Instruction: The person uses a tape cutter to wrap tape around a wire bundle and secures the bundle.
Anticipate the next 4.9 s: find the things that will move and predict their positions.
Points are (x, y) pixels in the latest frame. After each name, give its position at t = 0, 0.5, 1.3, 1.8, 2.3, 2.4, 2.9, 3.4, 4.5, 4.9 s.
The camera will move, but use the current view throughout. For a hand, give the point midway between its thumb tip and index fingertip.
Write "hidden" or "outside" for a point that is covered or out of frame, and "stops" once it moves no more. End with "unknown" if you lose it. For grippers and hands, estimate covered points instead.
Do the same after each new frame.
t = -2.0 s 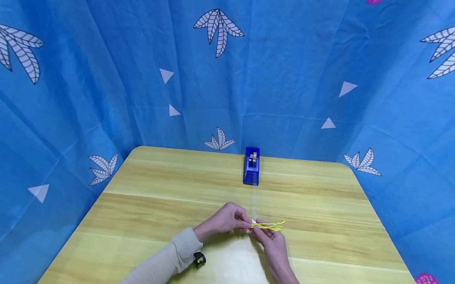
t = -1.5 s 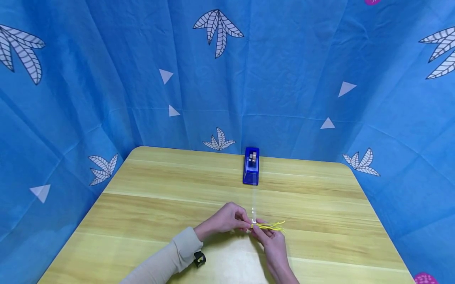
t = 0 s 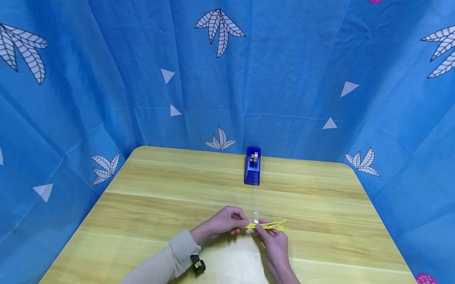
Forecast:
right hand: (257, 221) (258, 221) (275, 212) (271, 204) (260, 222) (259, 224) (259, 224) (259, 222) (261, 219) (262, 219)

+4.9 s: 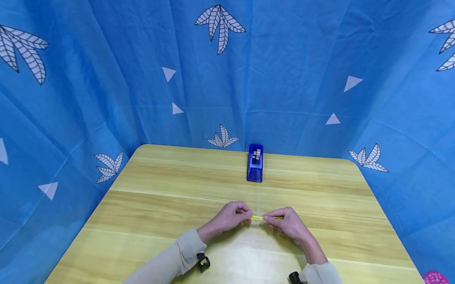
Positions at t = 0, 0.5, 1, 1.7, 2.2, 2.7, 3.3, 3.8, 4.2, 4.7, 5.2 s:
right hand: (264, 217) (263, 216) (265, 213) (264, 215) (264, 214) (264, 215) (263, 204) (259, 214) (258, 215) (258, 215) (262, 213)

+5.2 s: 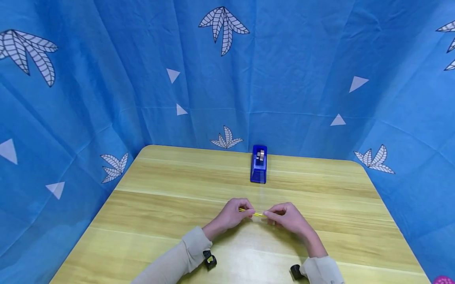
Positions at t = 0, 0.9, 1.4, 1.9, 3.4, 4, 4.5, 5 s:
right hand: (266, 214) (265, 215) (264, 214) (267, 208) (267, 204) (266, 211) (266, 210) (267, 204)

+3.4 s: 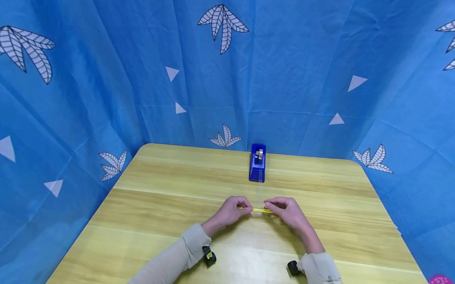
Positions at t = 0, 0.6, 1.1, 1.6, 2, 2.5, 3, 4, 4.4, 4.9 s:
left hand: (254, 210) (254, 209) (255, 209) (255, 208) (254, 208) (255, 206) (254, 204) (252, 204) (252, 204) (252, 200)

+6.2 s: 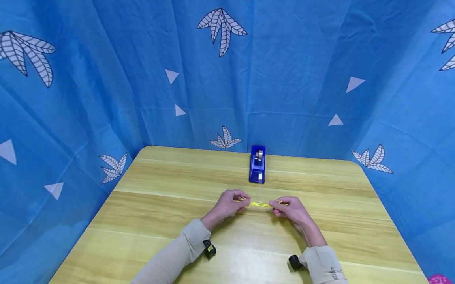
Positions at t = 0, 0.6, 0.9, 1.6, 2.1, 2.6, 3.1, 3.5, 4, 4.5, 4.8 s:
right hand: (271, 203) (271, 199) (271, 195) (270, 202) (271, 197) (271, 197) (271, 199) (270, 199) (272, 194) (270, 198) (270, 198)

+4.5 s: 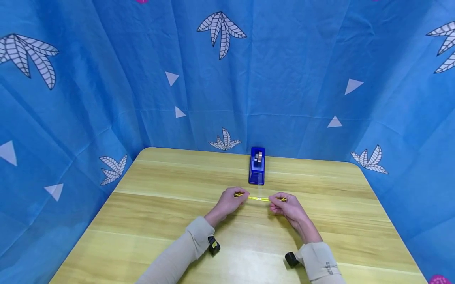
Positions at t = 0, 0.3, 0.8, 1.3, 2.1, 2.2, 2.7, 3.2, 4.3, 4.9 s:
left hand: (250, 194) (249, 195) (248, 195) (250, 193) (250, 192) (250, 192) (250, 192) (249, 188) stops

